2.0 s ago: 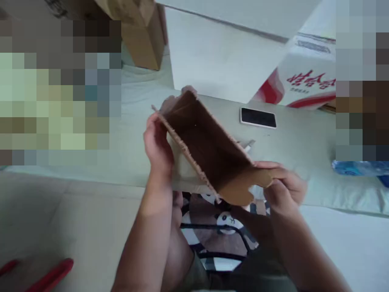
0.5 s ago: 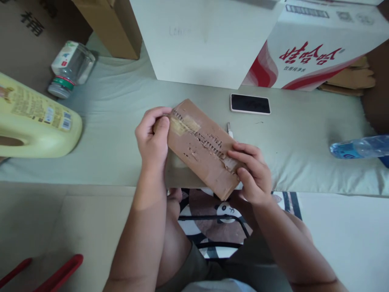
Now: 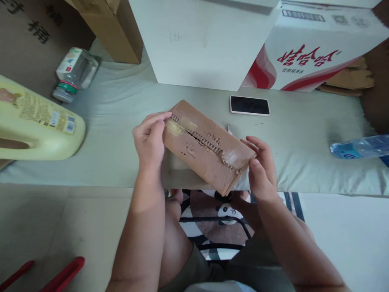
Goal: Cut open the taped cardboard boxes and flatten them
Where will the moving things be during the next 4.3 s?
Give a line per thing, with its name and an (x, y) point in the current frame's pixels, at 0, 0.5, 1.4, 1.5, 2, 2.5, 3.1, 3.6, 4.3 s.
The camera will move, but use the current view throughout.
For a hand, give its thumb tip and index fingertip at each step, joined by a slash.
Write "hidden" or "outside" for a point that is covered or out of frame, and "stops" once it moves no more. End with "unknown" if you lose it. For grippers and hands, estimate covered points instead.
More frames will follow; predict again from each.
brown cardboard box with clear tape: (207, 148) (209, 113) (216, 139) (213, 141) (207, 152) (203, 160) (248, 173) stops
white utility knife: (229, 130) (229, 130) (229, 130) (229, 130) (229, 130) (240, 150) (344, 170) (290, 168) (285, 170)
left hand: (161, 121)/(171, 115) (150, 118)/(159, 124) (187, 142)/(186, 150) (179, 126)/(179, 130) unknown
right hand: (254, 161)/(246, 140) (245, 174)/(240, 142) (240, 178)/(233, 153) (235, 181)/(228, 159) (240, 163)/(233, 156) (240, 163)/(235, 156) (306, 168)/(302, 163) (261, 170)/(253, 152) (258, 170)/(250, 149)

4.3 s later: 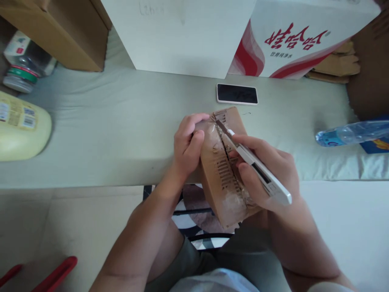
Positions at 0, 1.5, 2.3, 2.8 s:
white utility knife: (254, 162) (251, 163) (256, 168) (263, 176)
right hand: (238, 163)/(230, 141) (235, 164)/(226, 144) (239, 166)/(230, 149) (243, 172)/(234, 157)

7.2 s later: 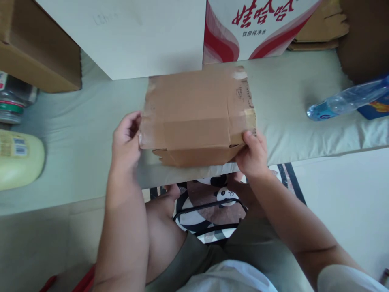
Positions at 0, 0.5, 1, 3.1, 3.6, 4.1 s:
brown cardboard box with clear tape: (198, 116) (171, 133) (167, 124) (366, 50) outside (305, 17)
right hand: (246, 131)/(237, 133) (237, 131)/(234, 144) (232, 132)/(229, 137) outside outside (271, 92)/(264, 88)

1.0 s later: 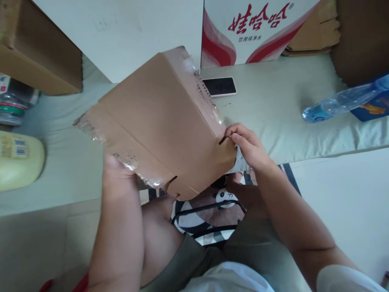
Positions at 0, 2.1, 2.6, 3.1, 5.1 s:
brown cardboard box with clear tape: (164, 126) (350, 56) outside (293, 26) hidden
left hand: (115, 124)/(139, 119) (144, 121)/(152, 123) (159, 126)/(157, 130) (133, 129)/(134, 134) unknown
right hand: (229, 134)/(226, 139) outside/(383, 126) outside (264, 96)/(258, 92) (202, 170)/(201, 179)

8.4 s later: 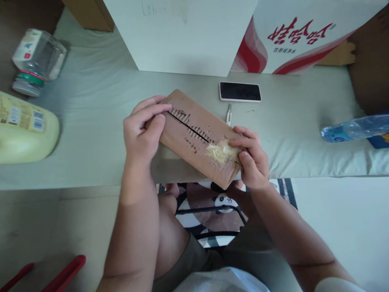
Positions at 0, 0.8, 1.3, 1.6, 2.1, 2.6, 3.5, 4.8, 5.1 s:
brown cardboard box with yellowish tape: (199, 138) (203, 138) (197, 123) (196, 125) (201, 103) (207, 99) (194, 151) (232, 156) (230, 156)
white utility knife: (229, 115) (229, 115) hidden hidden hidden hidden (229, 124) (268, 140) (264, 145)
left hand: (162, 118)/(170, 107) (158, 119)/(170, 108) (145, 116)/(152, 101) (143, 115)/(150, 101) unknown
right hand: (240, 153)/(228, 146) (255, 151)/(244, 129) (243, 139)/(230, 127) (240, 137)/(228, 128) (235, 154)/(217, 131) (241, 154)/(232, 124) (227, 144)/(224, 133) (274, 148)/(261, 132) (256, 154)/(247, 144)

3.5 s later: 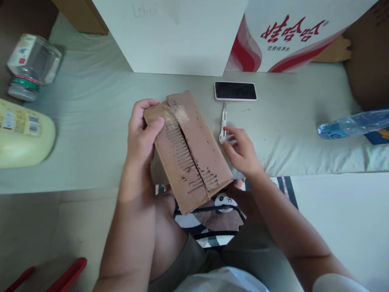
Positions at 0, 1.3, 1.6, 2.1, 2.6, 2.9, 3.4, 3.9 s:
brown cardboard box with yellowish tape: (188, 152) (226, 156) (224, 156) stops
white utility knife: (223, 124) (257, 139) (253, 145) (248, 149) (250, 151) (248, 150) (245, 150) (245, 152)
left hand: (169, 116)/(156, 106) (203, 122)/(195, 113) (201, 128)/(193, 113) stops
right hand: (222, 144)/(219, 133) (264, 147)/(251, 131) (247, 153)/(238, 144) (240, 157)/(232, 141) (243, 159)/(233, 141) (241, 159)/(232, 143) (238, 160)/(229, 144) (239, 159)/(228, 146)

